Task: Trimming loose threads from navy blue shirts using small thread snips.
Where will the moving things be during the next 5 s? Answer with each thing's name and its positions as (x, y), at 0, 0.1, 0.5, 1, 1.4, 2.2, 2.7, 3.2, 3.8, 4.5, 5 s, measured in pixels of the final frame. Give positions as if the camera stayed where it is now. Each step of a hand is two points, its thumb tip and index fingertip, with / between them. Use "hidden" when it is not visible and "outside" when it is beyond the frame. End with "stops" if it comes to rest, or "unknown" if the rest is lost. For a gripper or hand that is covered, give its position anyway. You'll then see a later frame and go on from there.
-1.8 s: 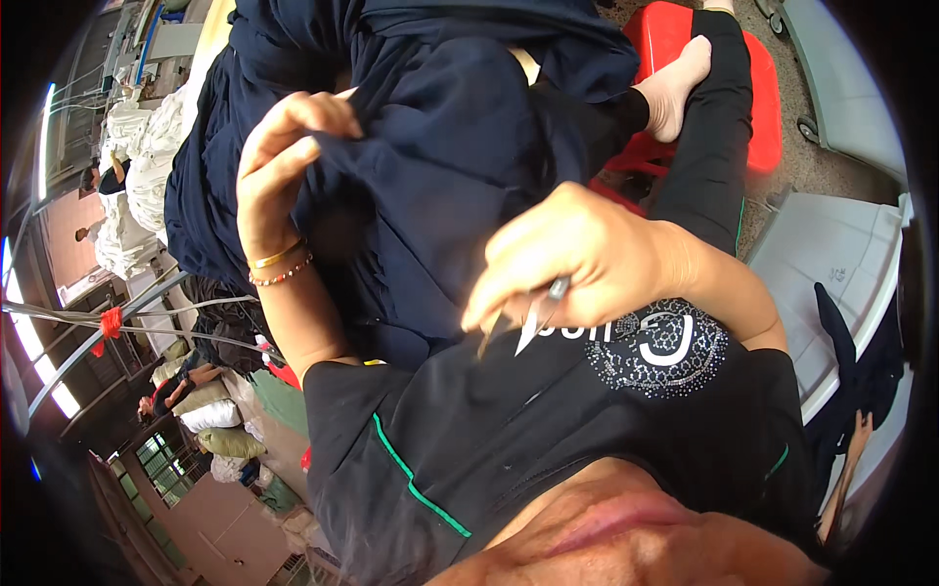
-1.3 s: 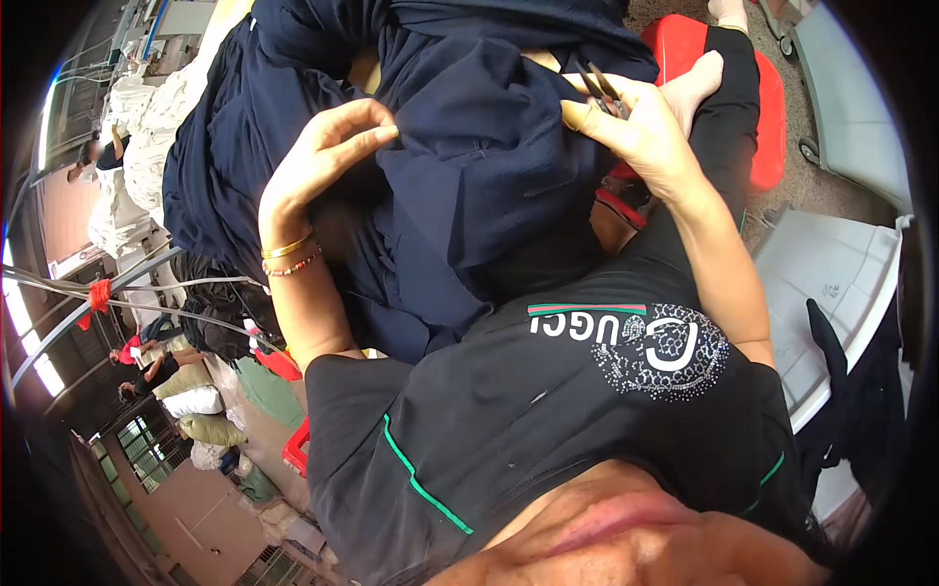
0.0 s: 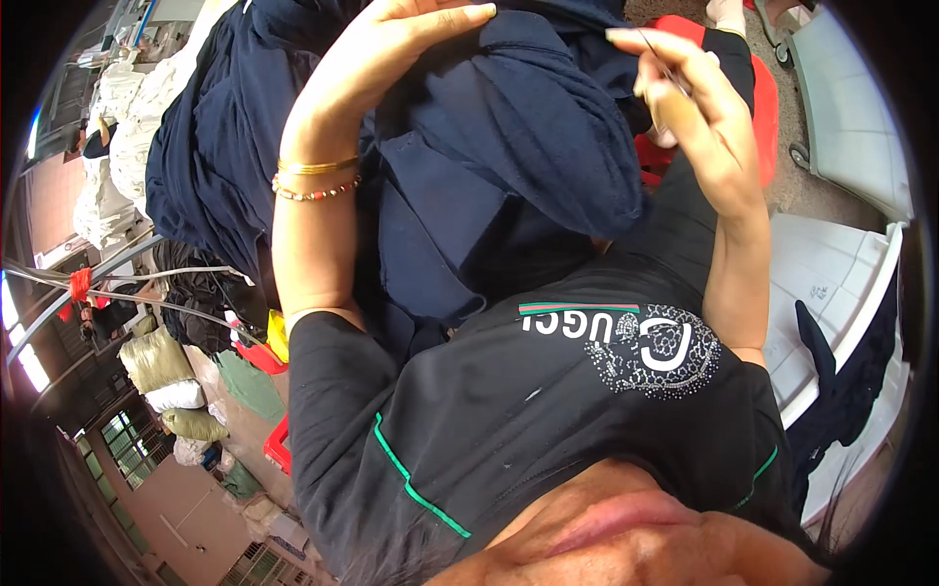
small metal thread snips: (668, 70) (625, 51) (546, 36) (555, 26) (617, 35) (569, 17) (645, 18) (654, 74) (740, 71) (739, 30) outside
navy blue shirt: (499, 132) (507, 125) (515, 134) (519, 140) (512, 125) (506, 115) (522, 108) outside (569, 13) (597, 17) (569, 21)
left hand: (500, 13)/outside (509, 7)/outside (507, 4)/outside (504, 2)/outside (519, 20)/(517, 40) (495, 3)/outside (477, 99)/(483, 34) outside outside (556, 19)/(556, 9) outside
right hand: (646, 91)/(623, 41) (599, 61)/(596, 14) (542, 50)/(533, 6) (554, 42)/(546, 8) (607, 57)/(597, 7) (563, 40)/outside (630, 32)/outside (623, 63)/(619, 39) (724, 41)/(720, 17) (747, 15)/(731, 1) (600, 8)/outside

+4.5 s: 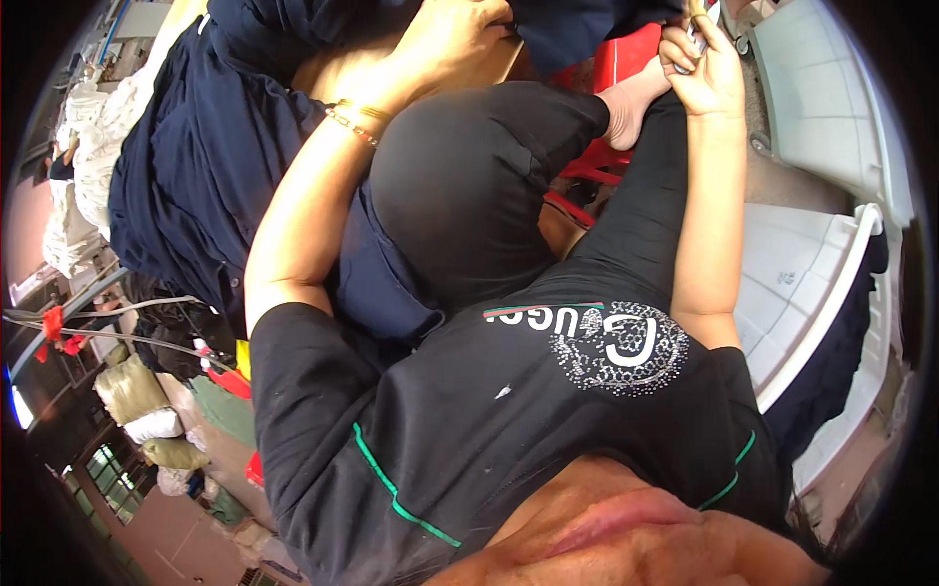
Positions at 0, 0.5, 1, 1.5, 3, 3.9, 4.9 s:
small metal thread snips: (691, 25) outside outside outside outside outside (665, 122)
navy blue shirt: (543, 22) (467, 36) (503, 35) (478, 31) (490, 9) outside outside
left hand: (500, 27)/(500, 16) (512, 3)/outside (524, 5)/outside outside outside outside (413, 18)/outside
right hand: (700, 10)/outside (544, 13)/(543, 4) outside outside outside outside (655, 125)/(657, 109)

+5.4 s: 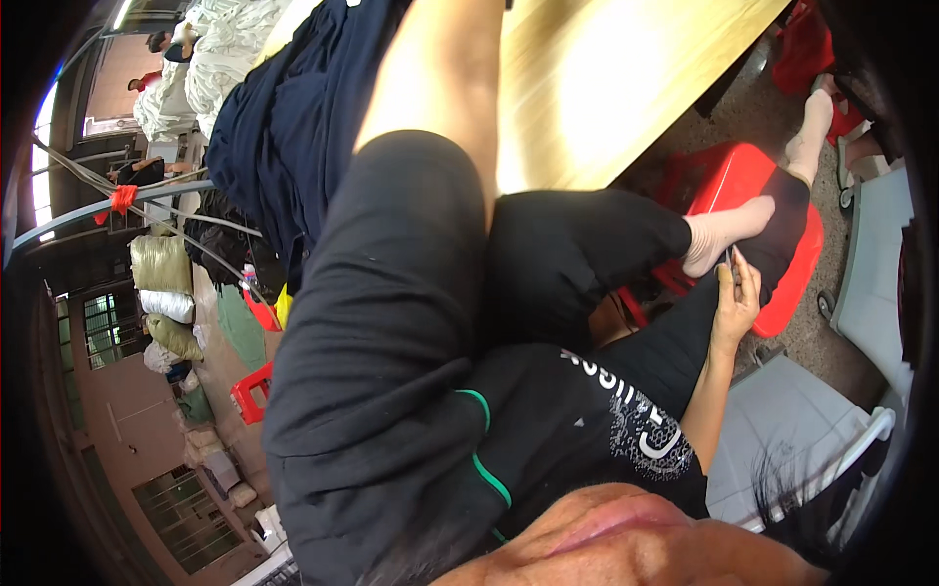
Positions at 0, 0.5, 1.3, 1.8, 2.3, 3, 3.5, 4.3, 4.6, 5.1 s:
small metal thread snips: (734, 268) (746, 265) (741, 290) (727, 287) (529, 266) (681, 297) (643, 272) (542, 222) (525, 223) (508, 227)
navy blue buttoned shirt: (293, 132) (390, 269) (439, 288) (417, 321) (377, 301) (422, 339) (461, 304) (446, 306) (437, 305) (429, 308)
left hand: outside (357, 139)/(357, 115) (345, 148)/(334, 113) (381, 182)/(359, 124) (447, 207)/(452, 195) (423, 205)/(409, 223) (476, 203)/(477, 195) (473, 210)/(476, 201) (468, 216)/(472, 210) (466, 220)/(469, 214)
right hand: (724, 266)/(736, 249) (736, 262)/(747, 248) (732, 285)/(742, 271) (718, 291)/(730, 270) (497, 284)/(506, 255) (679, 276)/(677, 257) (642, 263)/(635, 244) (545, 232)/(527, 194) (529, 234)/(505, 202) (516, 243)/(493, 211)

